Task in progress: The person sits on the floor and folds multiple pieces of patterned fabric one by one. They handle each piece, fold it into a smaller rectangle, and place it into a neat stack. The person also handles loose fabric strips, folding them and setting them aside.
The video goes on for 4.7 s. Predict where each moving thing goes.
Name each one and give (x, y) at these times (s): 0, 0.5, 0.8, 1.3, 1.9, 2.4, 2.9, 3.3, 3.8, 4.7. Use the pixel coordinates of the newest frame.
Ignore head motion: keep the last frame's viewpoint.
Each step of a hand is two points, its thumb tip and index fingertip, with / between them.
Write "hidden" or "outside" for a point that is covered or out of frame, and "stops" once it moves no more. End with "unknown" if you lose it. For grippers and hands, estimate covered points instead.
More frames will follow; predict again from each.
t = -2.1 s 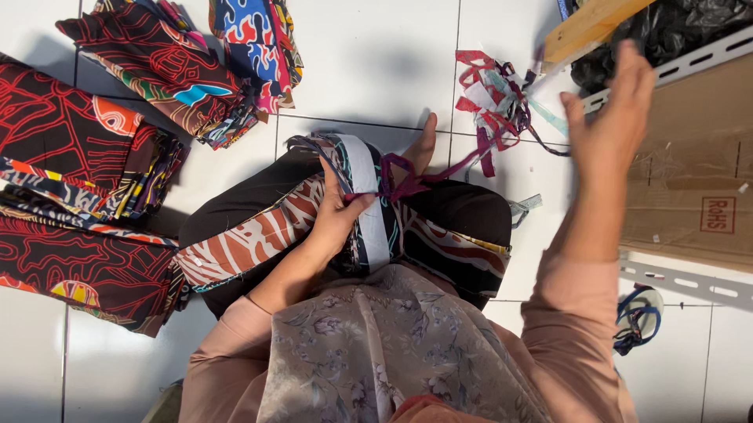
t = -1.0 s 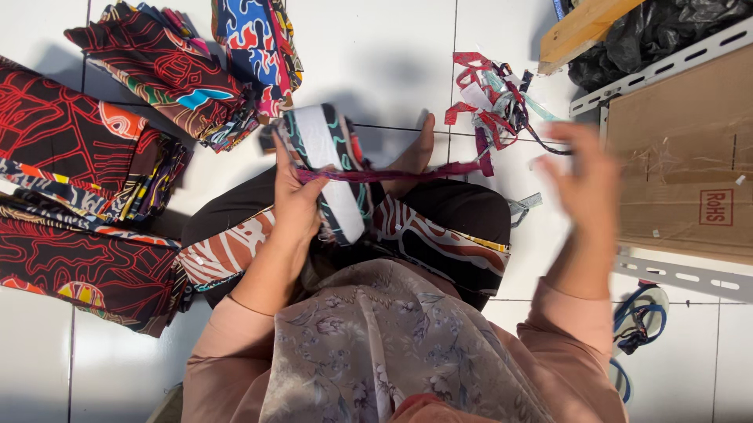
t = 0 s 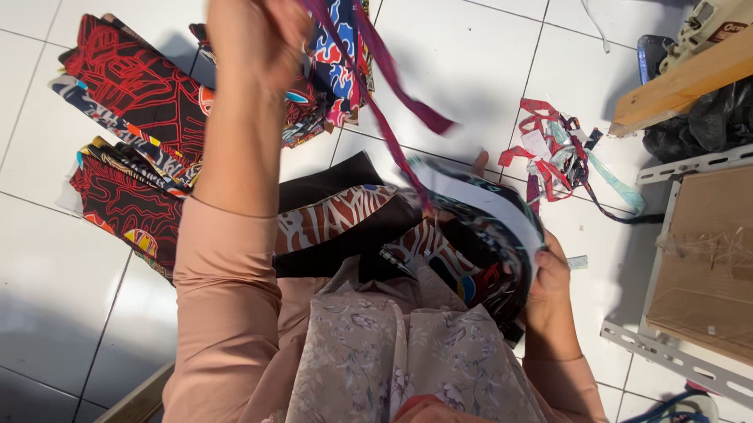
purple fabric tie strip: (365, 47) (560, 164) (659, 222) (604, 189) stops
stack of wide patterned fabric strips: (506, 217) (736, 266) outside (491, 218) (452, 152) (445, 145) (464, 94) (473, 108) (467, 100) (479, 99)
dark fabric strip with teal pattern: hidden hidden hidden hidden hidden hidden (468, 91) (476, 104) (470, 97) (491, 96)
right hand: (541, 253)/(521, 221) (714, 346)/(712, 301) outside (508, 251)/(487, 214) (539, 212)/(532, 185) (516, 200)/(520, 178) (491, 155)/(506, 132) (494, 160)/(514, 144) (488, 158)/(510, 140) (508, 194)/(517, 167)

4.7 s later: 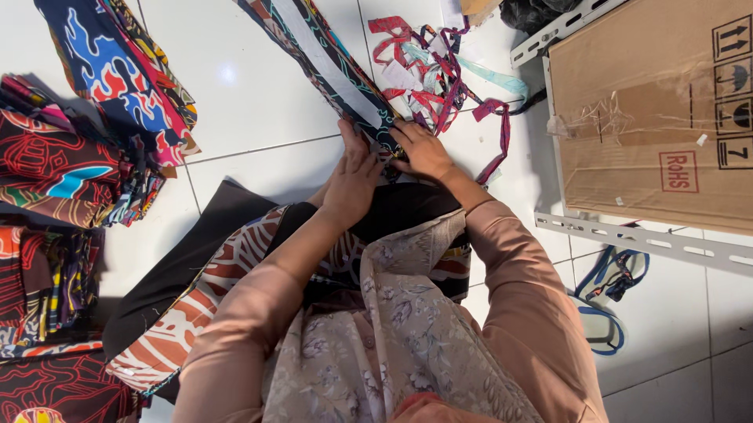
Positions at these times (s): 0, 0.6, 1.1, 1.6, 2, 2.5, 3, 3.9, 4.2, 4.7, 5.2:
stack of wide patterned fabric strips: (326, 65) (326, 67) (341, 80) (317, 63) (387, 52) (379, 59) stops
dark fabric strip with teal pattern: (329, 65) (329, 65) (277, 92) (265, 84) (264, 85) (290, 87) (284, 83) (288, 91) (286, 93) (286, 98) (285, 88)
brown, white and navy fabric strip: hidden hidden (341, 80) (317, 63) (387, 52) (379, 59) stops
left hand: (375, 185)/(379, 162) (377, 178)/(380, 160) (280, 110)/(293, 112) (270, 132)/(262, 136) (274, 133)/(259, 134) (279, 144)/(283, 142) (279, 141)/(284, 145) (291, 140)/(288, 145) (292, 155)/(290, 156) (304, 150)/(299, 153) (308, 146)/(253, 103)
right hand: (400, 161)/(395, 131) (399, 133)/(391, 119) (342, 191)/(326, 177) (347, 107)/(366, 83) (397, 95)/(416, 92) (311, 140)/(316, 131) (286, 156)/(294, 150) (299, 155)/(303, 151) (301, 151)/(304, 145) (311, 159)/(317, 123) (332, 128)/(310, 111)

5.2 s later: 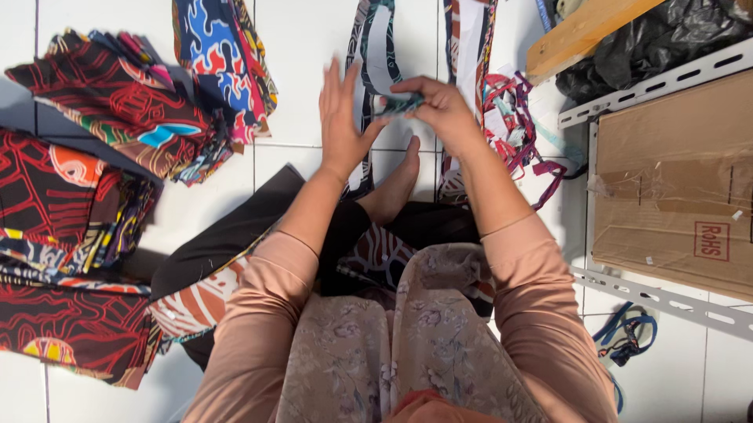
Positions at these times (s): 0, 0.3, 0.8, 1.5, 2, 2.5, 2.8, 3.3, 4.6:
dark fabric strip with teal pattern: (382, 71) (427, 86) (392, 132) (334, 208) (329, 211) (278, 96) (314, 142) (366, 159) (360, 208)
brown, white and navy fabric strip: (468, 65) (468, 65) (468, 65) (468, 65) (481, 100) (484, 105) (488, 99) (488, 100) (546, 72)
left hand: (380, 128)/(351, 79) (404, 151)/(402, 127) (389, 179)/(390, 154) (346, 174)/(347, 159) (332, 170)/(338, 162) (276, 67)/(268, 56) (313, 151)/(338, 137) (345, 226)/(346, 214) (490, 128)/(486, 39)
right hand: (411, 112)/(398, 94) (462, 70)/(462, 84) (427, 99)/(427, 119) (468, 195)/(470, 168) (468, 180)/(470, 178) (472, 179)/(476, 174) (484, 167)/(484, 165) (482, 161)/(496, 167) outside

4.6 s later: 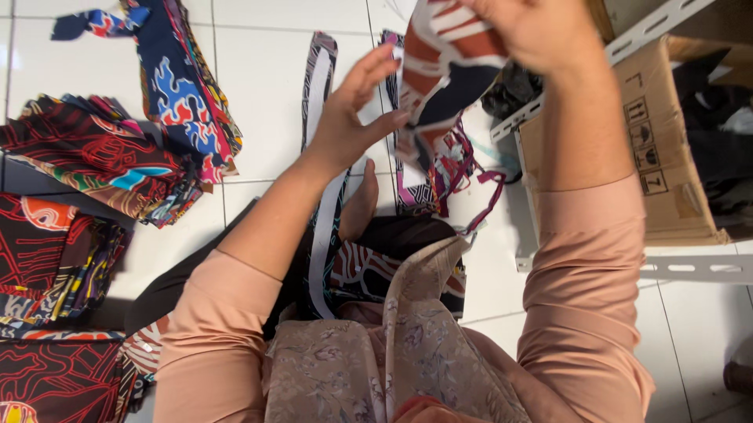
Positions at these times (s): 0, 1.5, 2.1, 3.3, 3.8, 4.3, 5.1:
brown, white and navy fabric strip: (447, 76) (149, 104) (156, 116) (150, 173) (166, 181) (249, 178) (236, 257)
black fabric strip with white lines: (316, 100) (320, 129) (326, 123) (174, 145) (217, 125) (318, 201) (299, 221)
left hand: (404, 119)/(386, 50) (134, 129)/(118, 118) (149, 138)/(80, 127) (83, 165)/(78, 152) (31, 190)/(62, 146) (296, 190)/(298, 174) (283, 214)/(269, 243)
right hand: outside (322, 118)/(330, 123) (338, 96)/(338, 93) (307, 103)/(306, 99) (327, 64)/(348, 61) (301, 132)/(256, 108) (347, 168)/(345, 167)

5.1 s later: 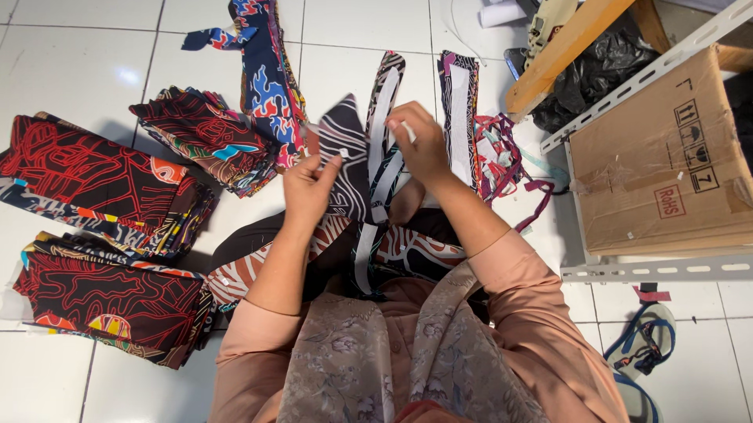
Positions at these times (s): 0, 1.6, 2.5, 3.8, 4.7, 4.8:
dark fabric strip with teal pattern: (368, 235) (368, 235) (368, 235) (368, 235) (389, 218) (388, 218)
brown, white and navy fabric strip: (311, 141) (257, 163) (245, 123) (436, 285) (414, 288) (414, 288)
black fabric strip with white lines: (349, 170) hidden (379, 123) stops
left hand: (338, 159)/(324, 181) (232, 152)/(202, 131) (240, 122)/(220, 100) (366, 261)/(361, 258) (390, 210)/(390, 197) (391, 206)/(390, 188)

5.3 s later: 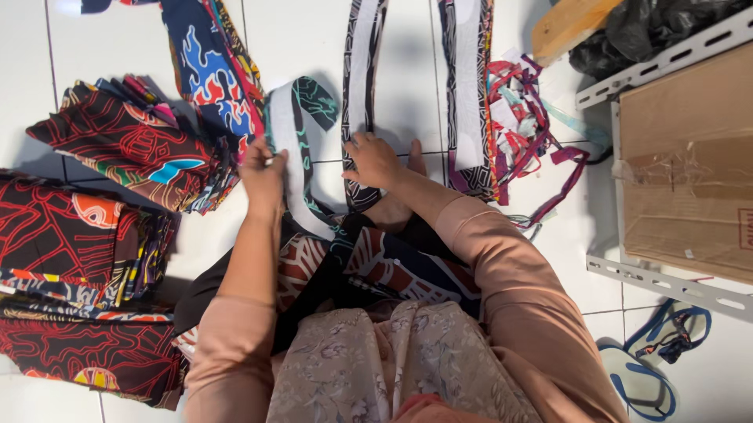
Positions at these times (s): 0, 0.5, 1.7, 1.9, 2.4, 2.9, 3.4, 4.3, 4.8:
dark fabric strip with teal pattern: (288, 159) (353, 174) (420, 98) (421, 98) (314, 139) (224, 186) (253, 191) (263, 177) (377, 106)
black fabric strip with white lines: (360, 88) (360, 88) (360, 88) (360, 88) (360, 88) (368, 115) (378, 112) (375, 116) (359, 73)
left hand: (282, 154)/(270, 141) (359, 206)/(365, 187) (284, 181)/(278, 142) (288, 181)/(280, 140) (309, 167)/(300, 151) (179, 166)/(239, 152) (229, 160)/(218, 146) (253, 163)/(243, 136) (364, 199)/(371, 183)
right hand: (347, 173)/(353, 146) (342, 147)/(338, 129) (502, 53)/(482, 41) (500, 53)/(480, 42) (325, 148)/(308, 111) (365, 176)/(368, 157) (401, 141)/(397, 138) (391, 145)/(387, 133) (387, 94)/(385, 95)

